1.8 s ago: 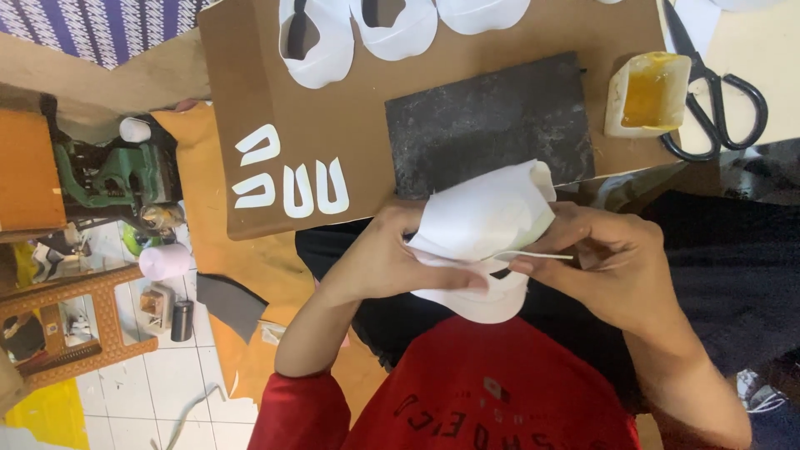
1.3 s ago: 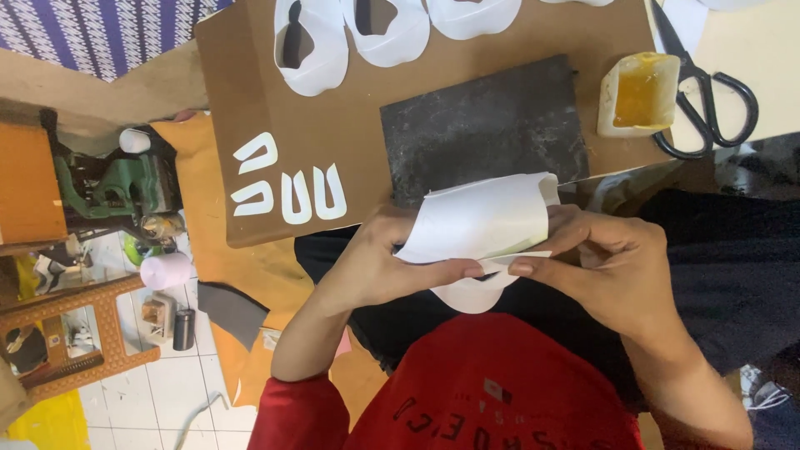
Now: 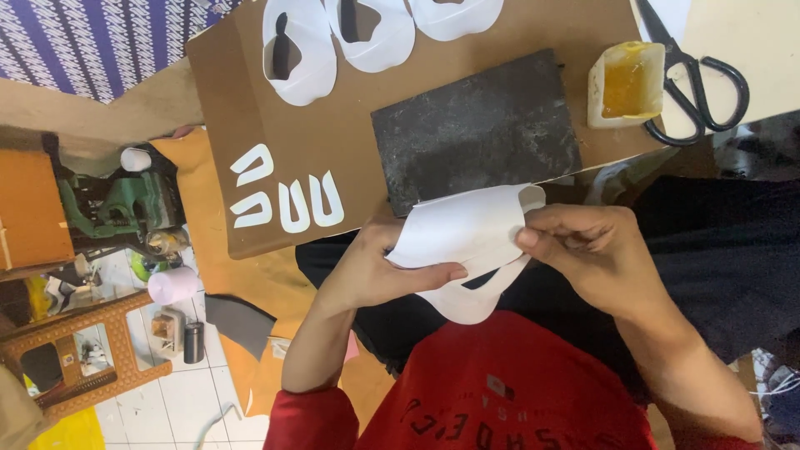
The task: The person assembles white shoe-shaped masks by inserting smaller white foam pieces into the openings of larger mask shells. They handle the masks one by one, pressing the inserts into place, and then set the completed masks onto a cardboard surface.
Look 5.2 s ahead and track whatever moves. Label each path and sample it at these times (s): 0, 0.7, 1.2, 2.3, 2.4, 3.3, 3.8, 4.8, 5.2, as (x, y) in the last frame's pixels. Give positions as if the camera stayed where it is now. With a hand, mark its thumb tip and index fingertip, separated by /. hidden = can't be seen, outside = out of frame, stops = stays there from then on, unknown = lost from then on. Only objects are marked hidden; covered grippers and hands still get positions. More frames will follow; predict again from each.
white shoe-shaped shell: (466, 244) (473, 228) (478, 248) (452, 250) (452, 249) (448, 190) (448, 190) (457, 190) (453, 203)
white U-shaped foam insert: (490, 265) (496, 255) (495, 247) (477, 258) (477, 253) (496, 222) (489, 209) (492, 229) (488, 245)
left hand: (457, 277)/(437, 272) (478, 258)/(456, 187) (474, 256)/(480, 229) (448, 262)/(473, 199) (451, 255)/(471, 202) (472, 235)/(463, 204) (447, 226)/(463, 214) (452, 209)/(457, 212) (471, 218)/(462, 214)
right hand: (519, 239)/(511, 238) (496, 254)/(496, 221) (494, 244)/(486, 199) (497, 278)/(477, 253) (494, 281)/(480, 254) (500, 215)/(499, 207) (496, 222)/(480, 214) (487, 203)/(495, 196) (484, 218)/(493, 207)

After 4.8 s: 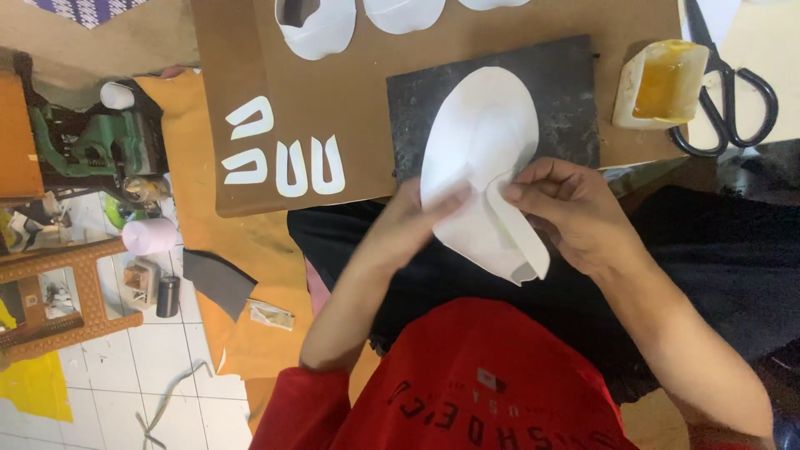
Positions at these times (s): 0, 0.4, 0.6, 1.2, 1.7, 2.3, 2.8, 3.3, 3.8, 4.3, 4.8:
white shoe-shaped shell: (481, 172) (474, 186) (474, 176) (460, 175) (459, 152) (467, 167) (461, 155) (444, 139) (476, 137) (489, 160) (430, 161)
white U-shaped foam insert: (512, 219) (505, 234) (503, 233) (502, 222) (507, 212) (503, 219) (502, 192) (487, 171) (500, 177) (499, 187) (476, 182)
left hand: (480, 192)/(480, 196) (497, 204)/(482, 199) (494, 199)/(477, 192) (477, 188)/(461, 186) (475, 187)/(442, 206) (488, 201)/(474, 172) (484, 180)/(459, 152) (477, 163)/(432, 130) (481, 181)/(476, 174) (476, 196)/(482, 185) (418, 174)/(416, 157)
right hand: (507, 190)/(517, 184) (503, 206)/(514, 195) (500, 203)/(506, 194) (494, 215)/(503, 199) (502, 196)/(502, 193) (494, 210)/(507, 207) (504, 199)/(528, 188) (507, 203)/(512, 188) (505, 189)/(500, 197) (478, 182)/(482, 196) (478, 201)/(484, 207)

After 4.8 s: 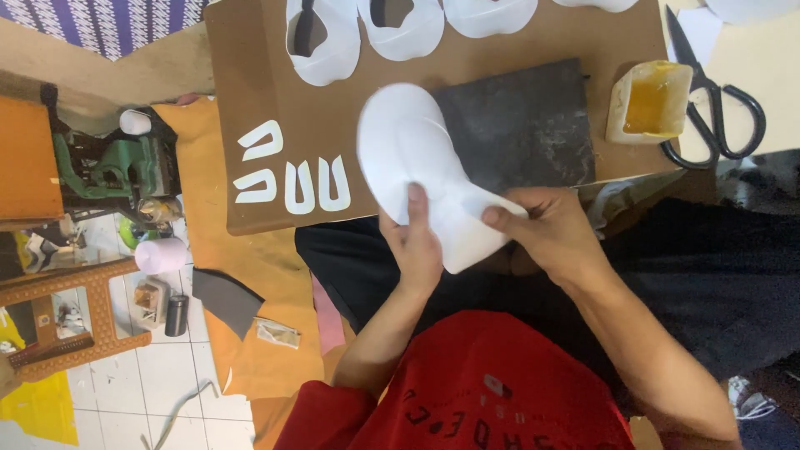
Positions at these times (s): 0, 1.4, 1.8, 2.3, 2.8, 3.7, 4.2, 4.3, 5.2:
white shoe-shaped shell: (429, 175) (479, 156) (479, 159) (478, 195) (484, 200) (512, 202) (503, 157) (509, 150) (539, 145)
white U-shaped foam insert: (472, 194) (485, 188) (482, 186) hidden hidden (485, 201) (460, 152) (467, 153) (496, 161)
left hand: (417, 186)/(416, 171) (482, 215)/(445, 156) (487, 188)/(434, 153) (475, 178)/(468, 183) (471, 174)/(467, 198) (500, 230)/(482, 216) (490, 171)/(477, 176) (490, 169)/(485, 172) (481, 193)/(473, 207)
right hand: (476, 212)/(482, 218) (486, 181)/(513, 155) (478, 196)/(507, 154) (478, 219)/(487, 184) (460, 231)/(474, 189) (501, 210)/(516, 165) (508, 181)/(515, 129) (496, 162)/(548, 125) (516, 133)/(554, 114)

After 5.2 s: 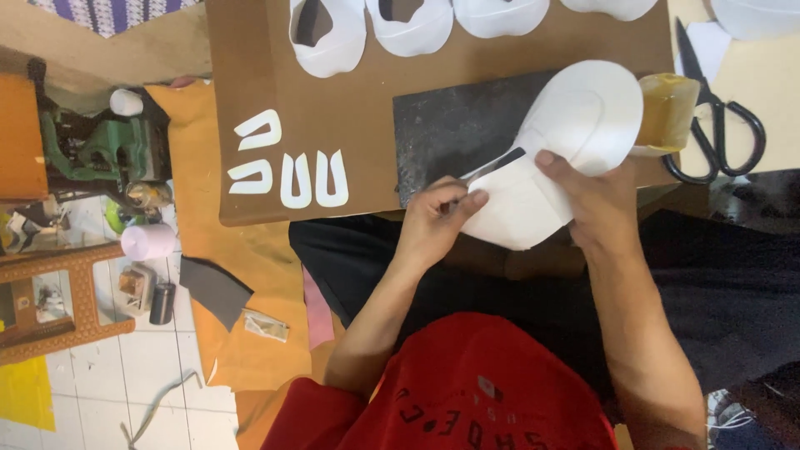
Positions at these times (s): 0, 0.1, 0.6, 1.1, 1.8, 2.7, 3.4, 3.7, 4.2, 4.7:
white shoe-shaped shell: (552, 156) (554, 159) (656, 104) outside outside outside stops
white U-shaped foam insert: (502, 167) (508, 173) (599, 130) outside hidden hidden hidden hidden hidden hidden
white shoe-shaped shell: (328, 35) (328, 35) (328, 35) (328, 35) (328, 35) outside (464, 159) (478, 152) (470, 139) (470, 139)
left hand: (485, 199)/(477, 213) (493, 205)/(485, 220) (458, 161)/(530, 193) outside outside (291, 18)/outside (410, 166)/(450, 159) (421, 141)/(432, 147) (381, 160)/(381, 154) (332, 201)/(324, 188)
right hand: (525, 141)/(564, 123) (533, 151)/(565, 135) (701, 119)/(713, 77) outside outside (556, 166)/(553, 153) (496, 133)/(478, 143) (523, 106)/(521, 113) (526, 121)/(533, 99) (549, 137)/(552, 125)

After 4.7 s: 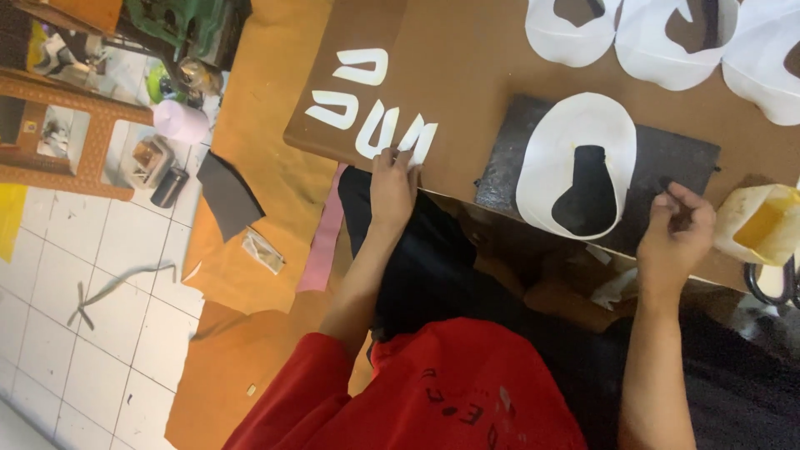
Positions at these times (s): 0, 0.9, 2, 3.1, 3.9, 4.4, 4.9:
white shoe-shaped shell: (576, 166) (586, 167) (611, 152) (649, 240) (658, 245) (649, 259) (643, 252)
white U-shaped foam insert: (416, 141) (641, 284) (635, 291) (617, 332) (620, 334) (622, 325) (651, 316)
left hand: (414, 166)/(412, 150) (605, 124)/(578, 119) (676, 140)/(646, 95) (709, 246)/(634, 262) (718, 268)/(628, 278) (727, 252)/(675, 279) (648, 322)/(667, 240)
right hand: (668, 199)/(677, 189) (601, 265)/(625, 235) (672, 272)/(657, 274) (634, 313)/(628, 312) (638, 316)/(633, 323) (645, 307)/(645, 319) (649, 313)/(658, 310)

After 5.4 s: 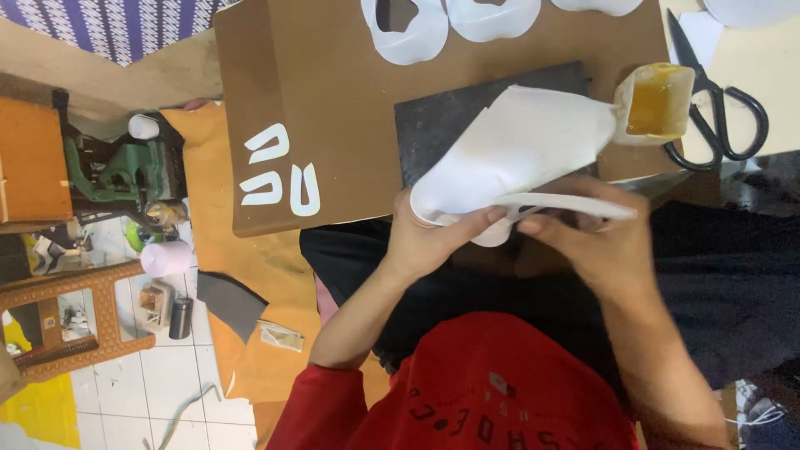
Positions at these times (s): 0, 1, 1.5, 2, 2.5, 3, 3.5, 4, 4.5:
white shoe-shaped shell: (510, 160) (479, 197) (476, 204) (477, 203) (482, 198) (483, 204) (477, 210) (492, 201) (514, 176)
white U-shaped foam insert: (556, 207) (530, 236) (518, 233) (512, 231) (503, 226) (504, 230) (496, 231) (506, 225) (519, 209)
left hand: (496, 218)/(485, 194) (487, 223)/(448, 231) (473, 255)/(454, 227) (481, 254)/(467, 214) (468, 244)/(458, 219) (469, 254)/(468, 212) (463, 253)/(463, 214) (498, 235)/(478, 177) (496, 234)/(478, 212)
right hand: (520, 222)/(534, 193) (487, 229)/(502, 223) (491, 235)/(500, 225) (495, 234)/(506, 224) (507, 231)/(527, 220) (512, 228)/(540, 225) (520, 212)/(527, 204) (499, 224)/(541, 157) (511, 200)/(529, 179)

